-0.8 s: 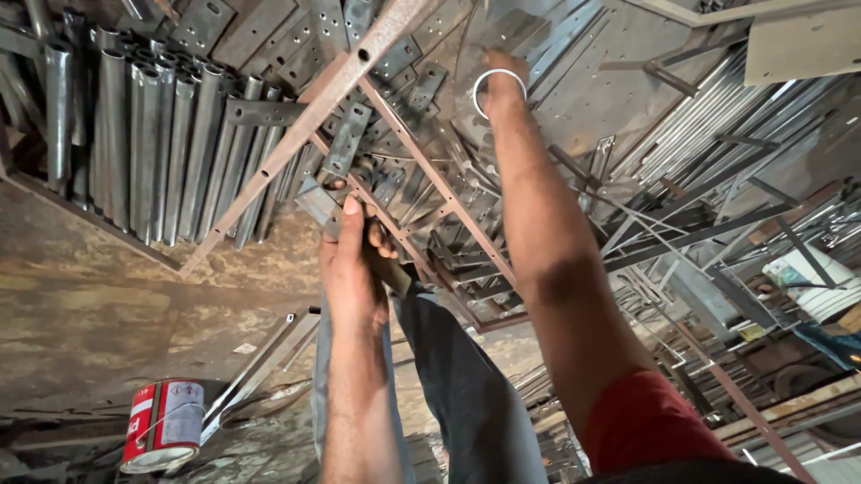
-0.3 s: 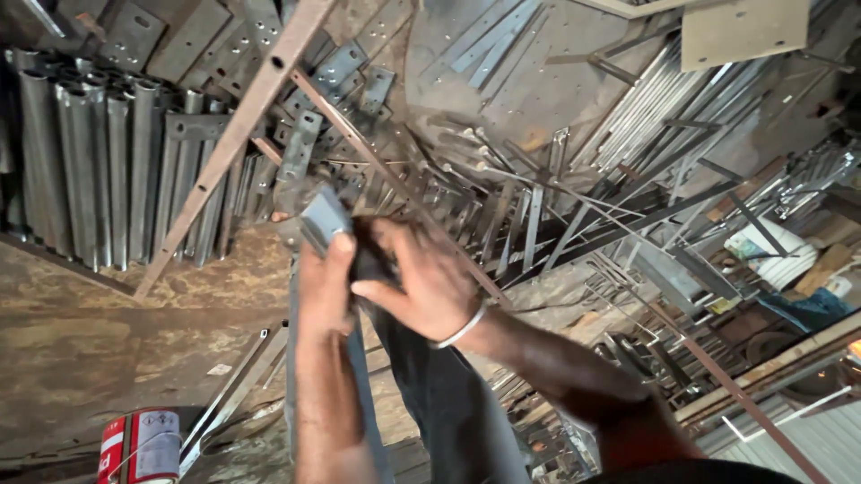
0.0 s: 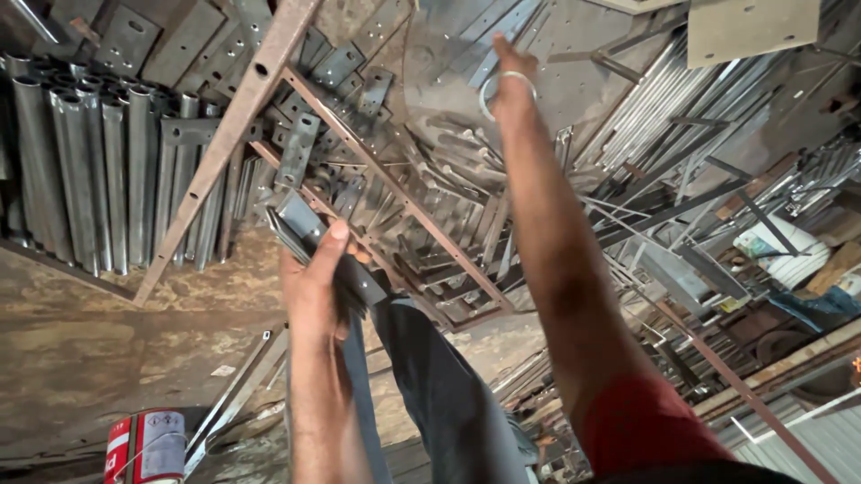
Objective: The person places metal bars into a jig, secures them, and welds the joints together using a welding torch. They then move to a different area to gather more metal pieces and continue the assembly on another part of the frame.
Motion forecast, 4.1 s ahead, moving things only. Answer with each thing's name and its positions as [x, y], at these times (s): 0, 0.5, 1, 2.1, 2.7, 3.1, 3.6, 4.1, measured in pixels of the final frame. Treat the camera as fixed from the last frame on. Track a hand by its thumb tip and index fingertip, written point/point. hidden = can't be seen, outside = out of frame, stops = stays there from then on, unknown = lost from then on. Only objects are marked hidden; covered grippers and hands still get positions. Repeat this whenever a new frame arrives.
stack of flat metal plates: [324, 250] [344, 249] [328, 246] [338, 251] [328, 255] [337, 244] stops
small bunch of blue-grey metal strips: [495, 31] [497, 24] [494, 28] [374, 189] [321, 240] [327, 224] [322, 215] [318, 225]
flat grey metal strip: [515, 61] [515, 61] [515, 61] [515, 61] [515, 61] [511, 56] [502, 44] [473, 50]
left hand: [338, 229]/[333, 227] [352, 228]/[347, 230] [340, 223]/[337, 228] [336, 245]/[337, 216] [361, 244]/[362, 232] [370, 237]/[364, 225] [369, 233]/[359, 221] [364, 237]/[352, 224]
right hand: [496, 31]/[502, 48] [465, 19]/[517, 50] [459, 19]/[472, 19] [374, 246]/[379, 203] [503, 41]/[500, 50] [482, 53]/[485, 58] [490, 36]/[500, 42] [462, 39]/[459, 37]

